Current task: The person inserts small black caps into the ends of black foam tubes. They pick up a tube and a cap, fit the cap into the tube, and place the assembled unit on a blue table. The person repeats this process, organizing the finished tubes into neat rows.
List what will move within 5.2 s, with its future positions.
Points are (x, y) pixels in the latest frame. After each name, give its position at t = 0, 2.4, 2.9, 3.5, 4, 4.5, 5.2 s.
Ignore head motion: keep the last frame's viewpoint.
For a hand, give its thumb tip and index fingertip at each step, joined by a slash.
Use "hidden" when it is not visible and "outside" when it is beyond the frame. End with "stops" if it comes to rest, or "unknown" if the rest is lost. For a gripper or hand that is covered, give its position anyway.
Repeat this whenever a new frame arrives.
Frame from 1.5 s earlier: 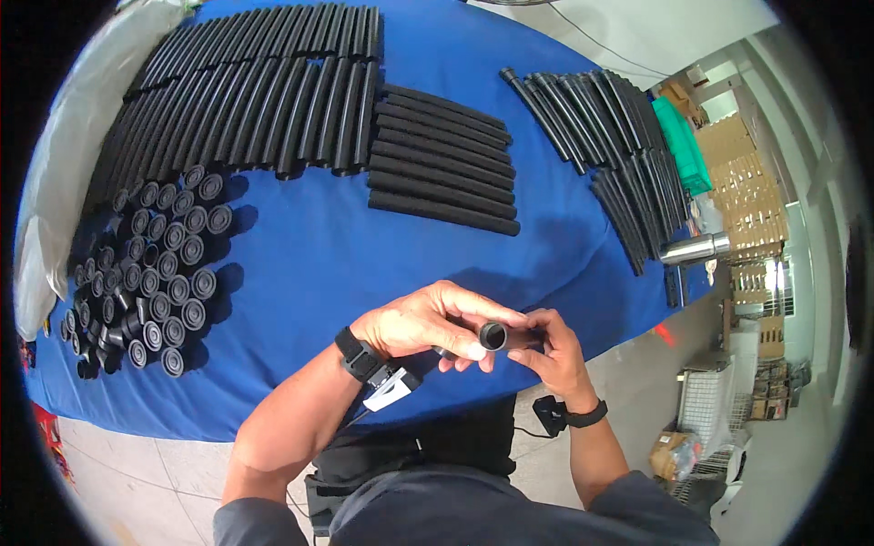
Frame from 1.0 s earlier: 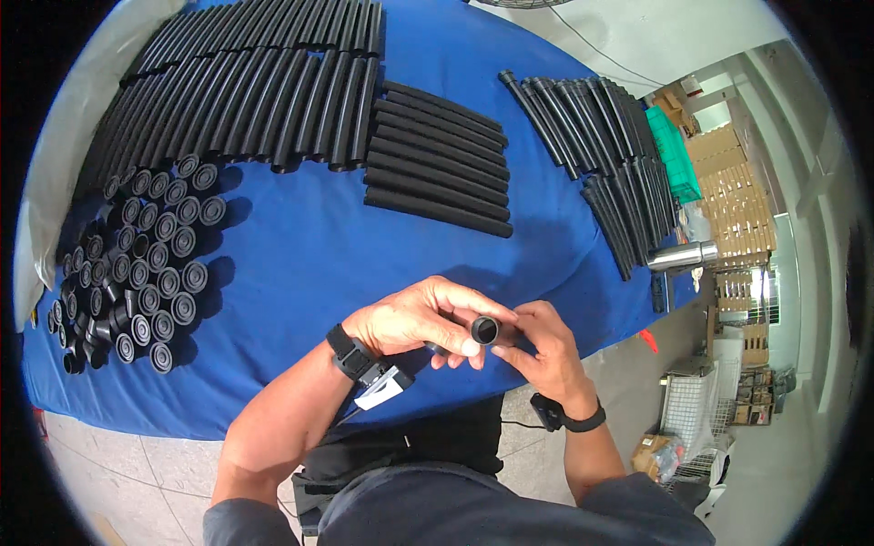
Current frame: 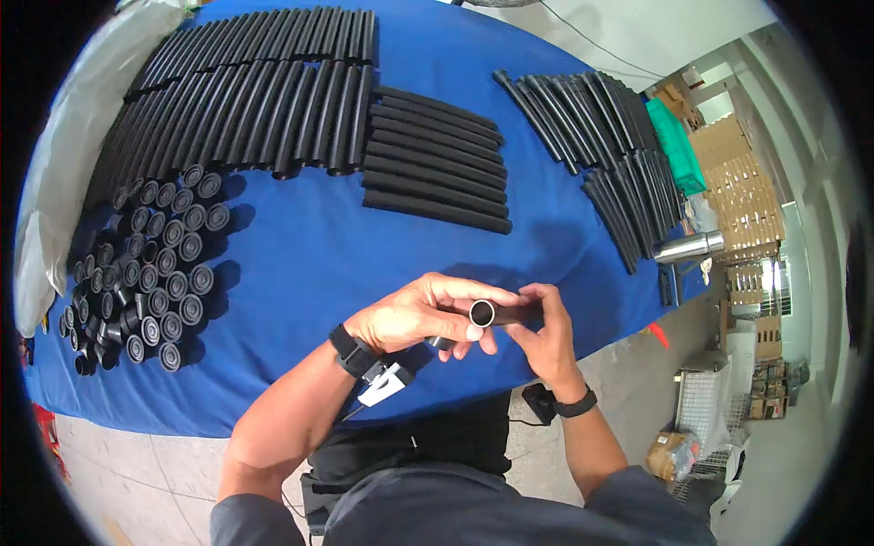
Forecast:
black tube: (508, 314) hidden (506, 325) (504, 328) (453, 345) (449, 336) (455, 327)
small black end cap: (441, 343) (457, 280) (446, 293) (420, 262) (418, 264) (414, 267) (407, 259)
left hand: (483, 331)/(512, 299) (440, 240)/(473, 257) (435, 238)/(473, 288) (414, 224)/(430, 247) (410, 216)/(437, 260) (406, 224)/(427, 267) (359, 206)/(424, 226)

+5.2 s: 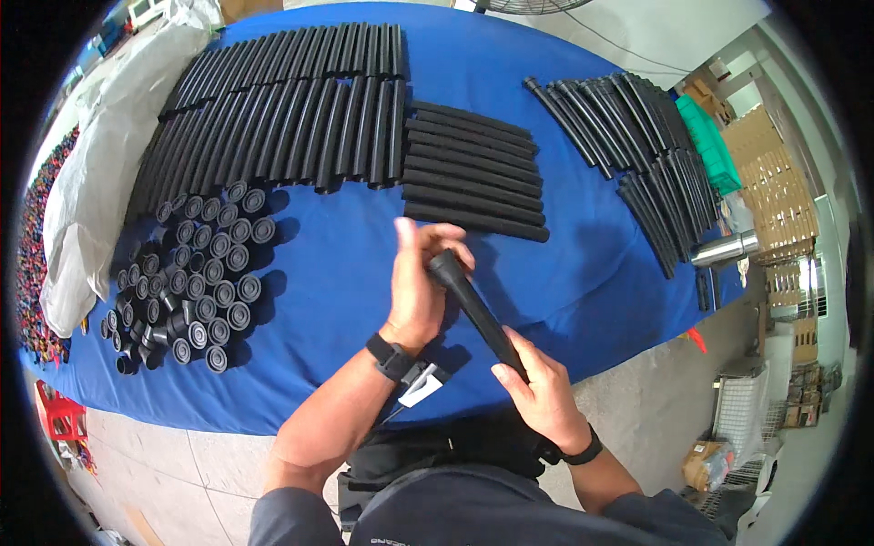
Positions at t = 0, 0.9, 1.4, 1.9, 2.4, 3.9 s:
black tube: (492, 332) (448, 330) (451, 325) (467, 355) (492, 338) (501, 329)
small black end cap: (445, 268) (404, 274) (397, 271) (402, 277) (437, 257) (451, 253)
left hand: (397, 219)/(461, 235) (372, 219)/(404, 250) (365, 209)/(402, 230) (376, 216)/(399, 238) (464, 249)/(456, 260) (483, 245)/(475, 257)
right hand: (500, 363)/(508, 328) (467, 381)/(483, 339) (473, 372)/(475, 350) (500, 376)/(467, 388) (530, 369)/(493, 377) (541, 375)/(519, 379)

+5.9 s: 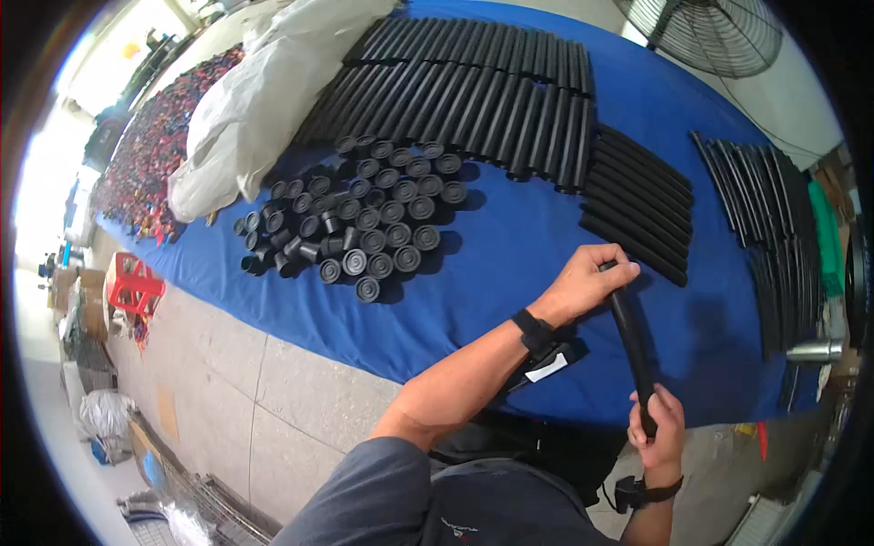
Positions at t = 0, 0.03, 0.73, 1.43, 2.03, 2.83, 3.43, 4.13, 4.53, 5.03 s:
black tube: (635, 348) (640, 351) (614, 342) (606, 328) (648, 308) (761, 283) (766, 281) hidden hidden hidden
small black end cap: (609, 269) (613, 271) (597, 270) (594, 265) (645, 265) (754, 246) hidden hidden hidden hidden
black tube: (636, 250) (636, 250) (636, 250) (636, 250) (636, 250) (636, 250) (636, 250) (636, 250) (640, 250) (618, 304)
left hand: (639, 266)/(629, 282) (641, 268)/(631, 284) (616, 263)/(607, 278) (612, 258)/(604, 268) (618, 278)/(617, 249) (609, 275)/(605, 268) (605, 275)/(605, 273) (625, 281)/(621, 282) (632, 294)/(645, 252) (598, 305)/(613, 287)
right hand: (652, 397)/(640, 394) (659, 399)/(638, 401) (639, 396)/(625, 399) (617, 378)/(625, 366) (660, 352)/(674, 349) (767, 308)/(774, 304) (777, 303)/(784, 303) (711, 315)/(703, 308) (709, 315)/(701, 310) (715, 323)/(705, 304)

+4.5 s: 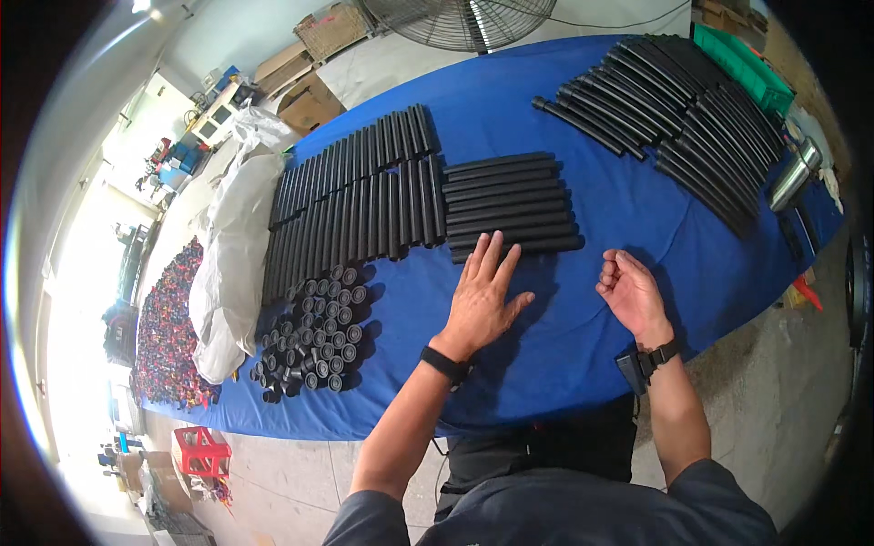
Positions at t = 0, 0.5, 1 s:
black tube: (519, 248) (533, 301) (562, 300)
left hand: (525, 289)/(513, 250) (507, 315)/(511, 293) (513, 312)/(519, 281)
right hand: (621, 254)/(610, 256) (625, 258)/(607, 249) (579, 330)/(572, 320)

